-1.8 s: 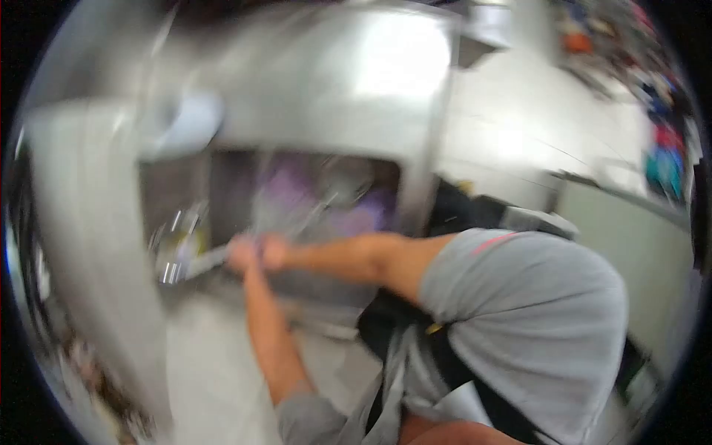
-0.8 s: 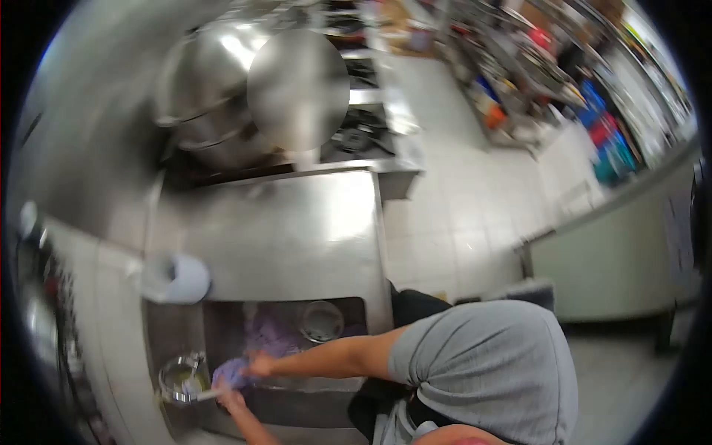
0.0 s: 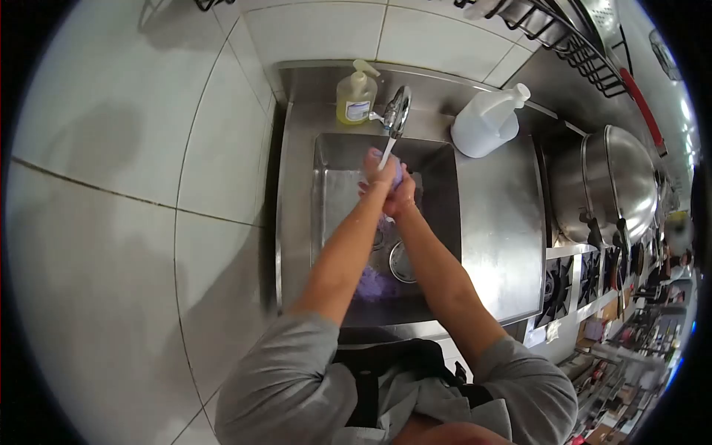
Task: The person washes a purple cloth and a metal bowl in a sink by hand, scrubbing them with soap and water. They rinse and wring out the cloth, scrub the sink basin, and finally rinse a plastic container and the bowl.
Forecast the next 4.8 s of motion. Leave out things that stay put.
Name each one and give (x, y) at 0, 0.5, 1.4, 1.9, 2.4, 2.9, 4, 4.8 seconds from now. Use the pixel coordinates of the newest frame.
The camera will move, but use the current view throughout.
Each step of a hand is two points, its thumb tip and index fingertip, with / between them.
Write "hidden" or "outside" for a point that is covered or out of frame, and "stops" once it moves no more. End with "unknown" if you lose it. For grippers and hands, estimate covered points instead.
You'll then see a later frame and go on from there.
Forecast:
light purple cloth: (392, 172) (363, 176) (364, 197) (365, 198) (366, 196) (377, 197) (381, 188) (382, 166)
left hand: (394, 154)/(383, 152) (357, 162)/(355, 173) (360, 168)/(357, 177) (351, 183)/(354, 187) (370, 167)/(373, 163) (372, 146)/(370, 142) (382, 164)/(388, 172) (384, 188)/(387, 167)
right hand: (403, 163)/(379, 160) (366, 159)/(360, 161) (357, 179)/(344, 184) (373, 181)/(370, 175) (369, 175)/(369, 169) (378, 164)/(374, 154) (382, 183)/(386, 181) (407, 143)/(399, 147)

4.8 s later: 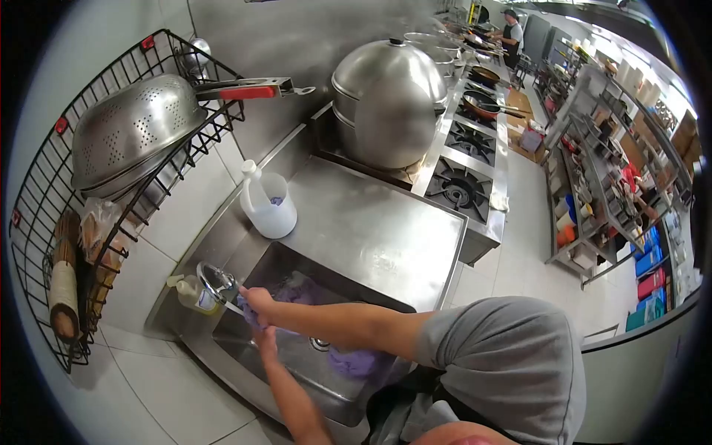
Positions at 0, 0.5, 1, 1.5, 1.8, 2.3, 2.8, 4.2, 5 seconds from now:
light purple cloth: (250, 315) (236, 323) (251, 317) (246, 319) (251, 322) (266, 279) (258, 316) (261, 339) (268, 343)
left hand: (271, 320)/(257, 307) (237, 320)/(230, 314) (235, 321)/(236, 321) (240, 315)/(240, 307) (243, 325)/(239, 319) (265, 291)/(254, 285) (263, 323)/(257, 316) (265, 328)/(263, 325) (274, 333)/(273, 333)
right hand: (240, 289)/(239, 297) (239, 338)/(228, 319) (259, 327)/(251, 302) (254, 339)/(243, 333) (268, 340)/(266, 337) (273, 291)/(267, 277) (253, 317)/(248, 314) (264, 330)/(238, 328) (270, 342)/(247, 335)

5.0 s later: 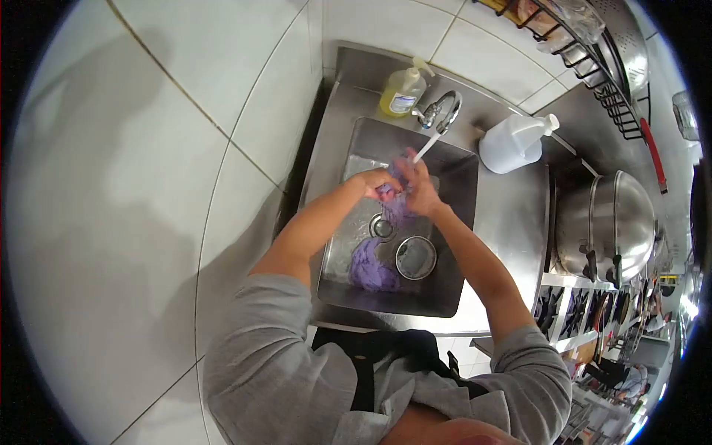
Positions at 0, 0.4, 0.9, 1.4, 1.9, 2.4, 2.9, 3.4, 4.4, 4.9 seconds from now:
light purple cloth: (392, 185) (397, 205) (415, 172) (424, 151) (408, 169) (407, 176) (400, 158) (423, 159) (415, 182) (412, 163)
left hand: (401, 188)/(400, 185) (391, 207)/(391, 199) (434, 156)/(434, 156) (425, 137)/(430, 141) (405, 171)/(405, 162) (420, 173)/(420, 172) (404, 163)/(389, 147) (425, 146)/(428, 149) (411, 179)/(414, 168) (403, 177)/(400, 175)
right hand: (397, 188)/(399, 162) (388, 207)/(396, 199) (427, 149)/(429, 140) (418, 183)/(415, 164) (408, 168)/(412, 156) (420, 175)/(421, 149) (406, 152)/(405, 145) (418, 127)/(420, 100) (412, 192)/(409, 183) (410, 168)/(413, 149)

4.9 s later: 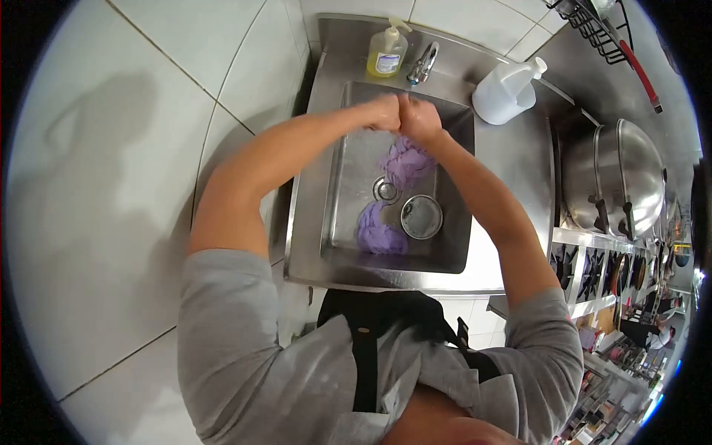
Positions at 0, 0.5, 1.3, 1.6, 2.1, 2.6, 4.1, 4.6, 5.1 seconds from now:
light purple cloth: (399, 115) (398, 95) (489, 202) (567, 305) (579, 381) (629, 311) (644, 187) stops
left hand: (392, 129)/(389, 127) (387, 91)/(388, 87) (481, 197)/(485, 192) (573, 255)/(575, 242) (603, 374)/(606, 377) (661, 283)/(666, 281) (615, 205)/(611, 188) (371, 338)/(372, 334) (379, 226)/(375, 224)
right hand: (398, 120)/(399, 101) (382, 110)/(384, 108) (519, 226)/(522, 223) (595, 318)/(592, 318) (584, 390)/(591, 383) (634, 350)/(633, 349) (618, 309)/(621, 293) (495, 362)/(493, 362) (445, 239)/(444, 232)

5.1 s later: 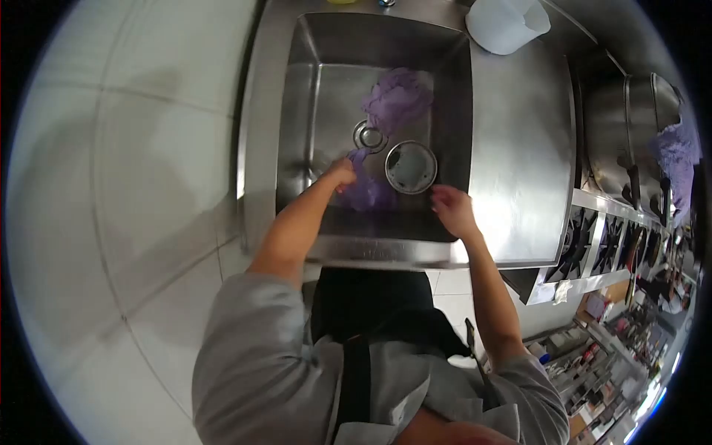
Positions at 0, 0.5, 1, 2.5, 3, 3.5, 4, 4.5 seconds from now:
violet cloth: (362, 186) (354, 169) (354, 169) (366, 145) (380, 108) (317, 42) (345, 135) (352, 126)
pinkish purple cloth: (397, 99) (418, 100) (412, 101) (401, 91) stops
grey-green scouring pad: (411, 168) (416, 163) (425, 115) (411, 171) (411, 171) (411, 171) (411, 171) (410, 164)
left hand: (356, 181)/(352, 179) (422, 118)/(423, 107) (426, 115)/(427, 99) (360, 117)/(358, 111) (331, 97)/(343, 81) outside (322, 196)/(320, 192) (369, 100)/(369, 83)
right hand: (434, 199)/(433, 189) (391, 169)/(417, 151) (430, 109)/(431, 107) (377, 128)/(373, 125) (393, 40)/(388, 46) (495, 23)/(487, 37) (379, 183)/(381, 175) (399, 184)/(406, 160)

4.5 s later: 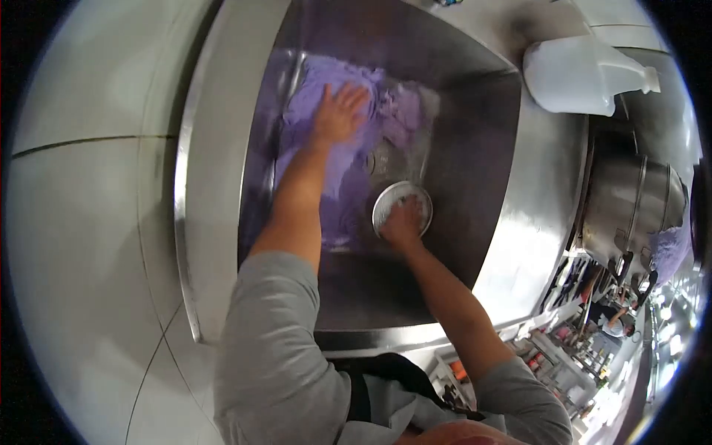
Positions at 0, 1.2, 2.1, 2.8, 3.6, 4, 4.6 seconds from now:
violet cloth: (332, 145) (323, 147) (321, 155) (334, 177) (329, 164) (324, 155) (326, 167)
grey-green scouring pad: (402, 207) (400, 215) (328, 131) (393, 134) (397, 137) (396, 160) (344, 123)
left hand: (362, 116)/(366, 93) (347, 134)/(334, 112) (325, 193)/(296, 178) (332, 120)/(328, 104) (329, 77)/(324, 72) (343, 170)/(331, 144) (324, 185)/(292, 171)
right hand: (383, 227)/(395, 198) (395, 235)/(394, 211) (319, 144)/(314, 121) (387, 145)/(388, 124) (393, 146)/(393, 125) (396, 172)/(396, 153) (346, 126)/(352, 109)

